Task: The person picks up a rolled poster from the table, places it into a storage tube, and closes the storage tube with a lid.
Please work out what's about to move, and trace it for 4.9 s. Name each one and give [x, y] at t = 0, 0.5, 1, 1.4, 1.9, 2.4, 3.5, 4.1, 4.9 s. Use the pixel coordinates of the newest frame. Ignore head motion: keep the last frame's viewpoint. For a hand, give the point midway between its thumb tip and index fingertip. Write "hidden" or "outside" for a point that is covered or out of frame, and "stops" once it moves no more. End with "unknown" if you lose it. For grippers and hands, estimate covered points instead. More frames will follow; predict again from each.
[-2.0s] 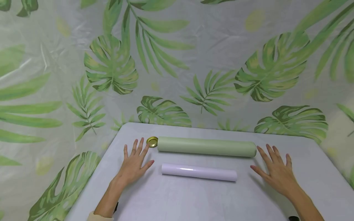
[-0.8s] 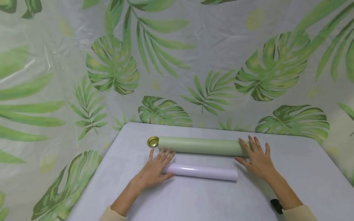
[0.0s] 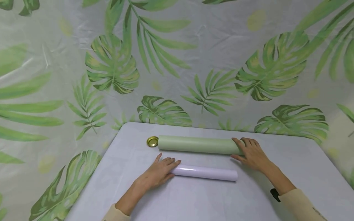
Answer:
rolled white poster: [200, 173] [201, 172] [200, 171] [195, 166] [175, 159] [152, 155] [149, 151] [151, 152] [152, 153]
light green storage tube: [207, 145] [207, 144] [207, 144] [212, 144] [234, 146] [242, 147] [229, 151] [220, 152] [213, 153]
left hand: [180, 167] [180, 167] [181, 166] [177, 163] [157, 157] [135, 155] [134, 149] [145, 147] [156, 149]
right hand: [234, 147] [231, 145] [231, 146] [239, 146] [263, 150] [272, 152] [261, 154] [253, 155] [248, 154]

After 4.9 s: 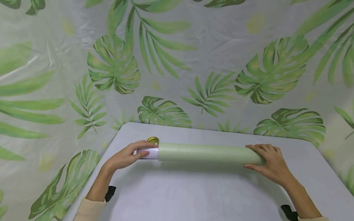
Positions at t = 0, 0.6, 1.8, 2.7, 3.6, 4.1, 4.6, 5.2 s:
left hand: [156, 149] [153, 142] [153, 149] [160, 149] [160, 150] [149, 143] [158, 141] [154, 139]

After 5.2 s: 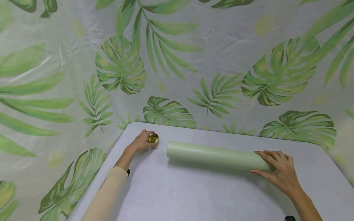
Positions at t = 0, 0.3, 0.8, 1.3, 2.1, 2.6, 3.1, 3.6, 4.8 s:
light green storage tube: [220, 157] [221, 156] [221, 155] [218, 155] [215, 158] [214, 159] [213, 160] stops
round gold lid: [153, 139] [149, 138] [151, 139] [163, 146] [162, 150] [162, 150] [161, 151] [161, 151] hidden
left hand: [159, 139] [156, 137] [156, 137] [167, 142] [168, 146] [169, 147] [168, 148] [168, 147] [164, 145]
right hand: [255, 162] [256, 162] [256, 162] [253, 161] [249, 162] [250, 165] [248, 167] [247, 166] [245, 166]

